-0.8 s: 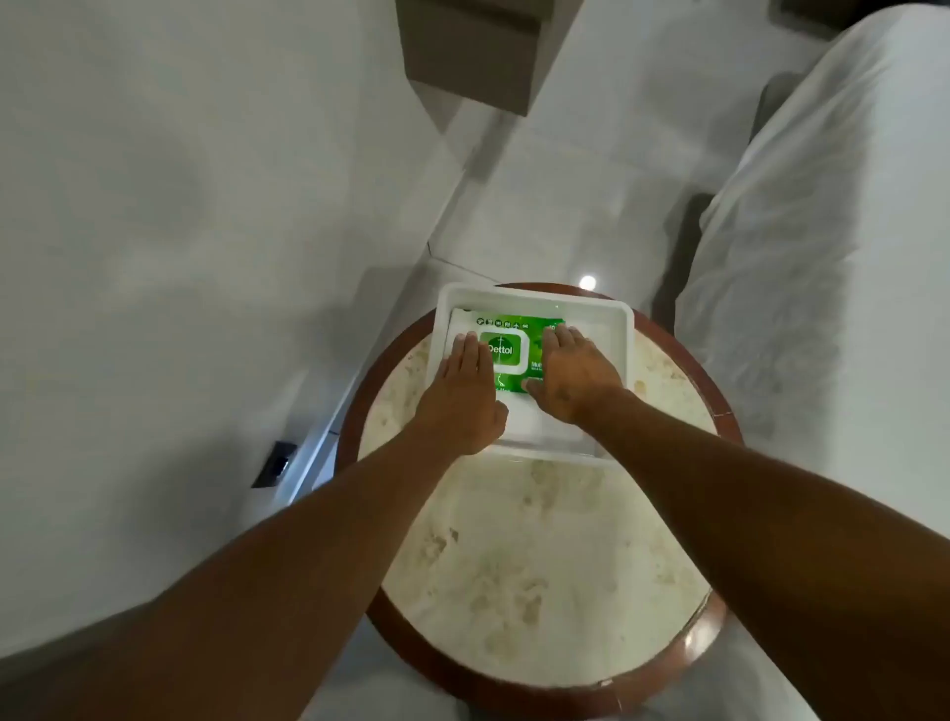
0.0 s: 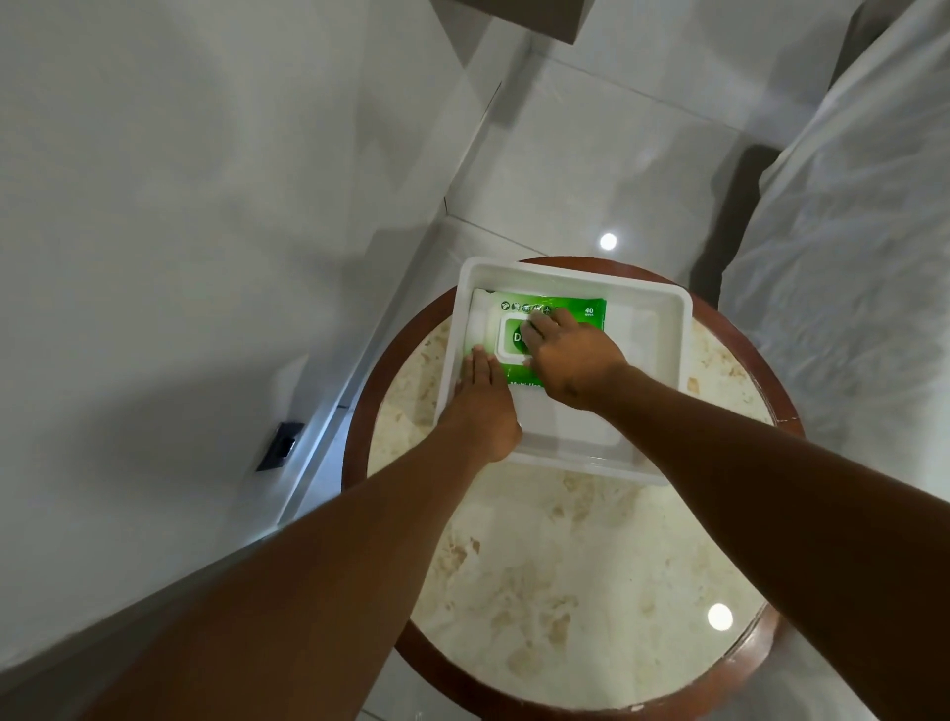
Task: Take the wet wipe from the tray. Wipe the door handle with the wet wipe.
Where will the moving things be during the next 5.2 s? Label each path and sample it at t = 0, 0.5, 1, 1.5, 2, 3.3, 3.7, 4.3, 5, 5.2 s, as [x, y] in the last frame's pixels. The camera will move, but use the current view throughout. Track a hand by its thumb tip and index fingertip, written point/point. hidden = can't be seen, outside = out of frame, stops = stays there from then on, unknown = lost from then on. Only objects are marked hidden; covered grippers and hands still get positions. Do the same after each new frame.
green wet wipe pack with flip lid: [536, 339] [532, 344] [533, 342] [534, 352] [468, 406] stops
left hand: [507, 412]/[484, 351] [501, 416]/[482, 353] [502, 410]/[481, 350] [515, 406]/[504, 355] unknown
right hand: [530, 362]/[529, 326] [523, 315]/[546, 319] [523, 322]/[538, 323] [542, 289]/[550, 305] unknown

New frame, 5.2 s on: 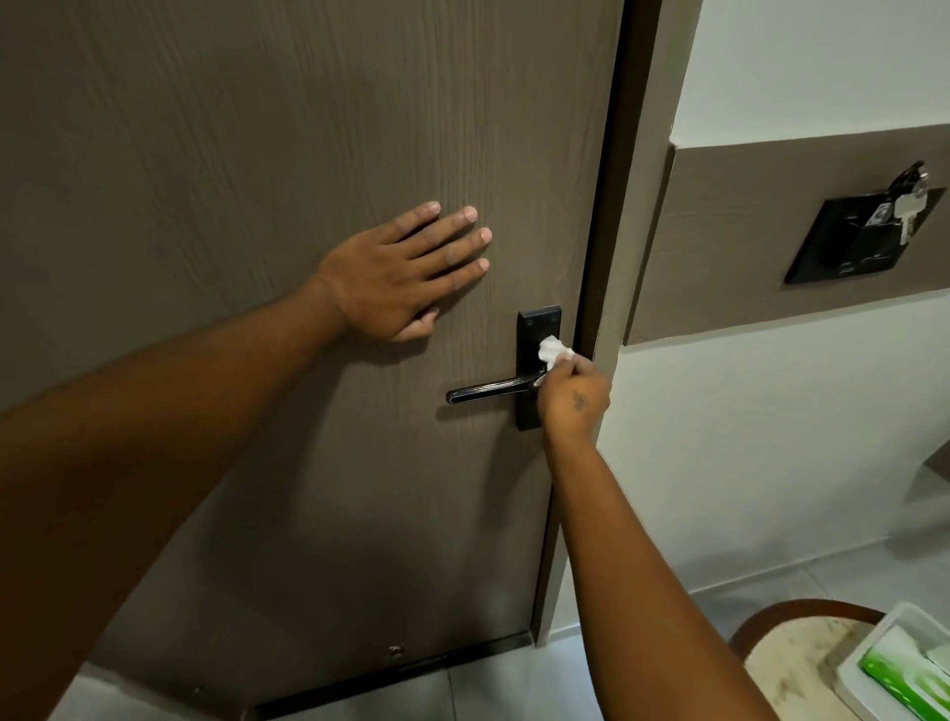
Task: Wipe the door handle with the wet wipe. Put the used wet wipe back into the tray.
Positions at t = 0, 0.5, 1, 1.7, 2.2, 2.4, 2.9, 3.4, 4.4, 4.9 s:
white wet wipe: [554, 354] [550, 378] [493, 381] [454, 397] [536, 378] [534, 378] [521, 389] [507, 387] [835, 433] outside
left hand: [440, 301]/[481, 241] [440, 300]/[480, 241] [440, 299]/[481, 241] [440, 298]/[479, 240] [439, 299]/[478, 241] [440, 300]/[478, 241] [440, 299]/[478, 241] [442, 299]/[477, 242] [826, 439]/[839, 427] outside
right hand: [568, 362]/[560, 361] [552, 381]/[559, 371] [484, 397]/[478, 377] [458, 414]/[440, 395] [542, 386]/[550, 365] [540, 389]/[549, 377] [511, 412]/[507, 403] [494, 399]/[490, 384] [827, 427]/[814, 418] outside

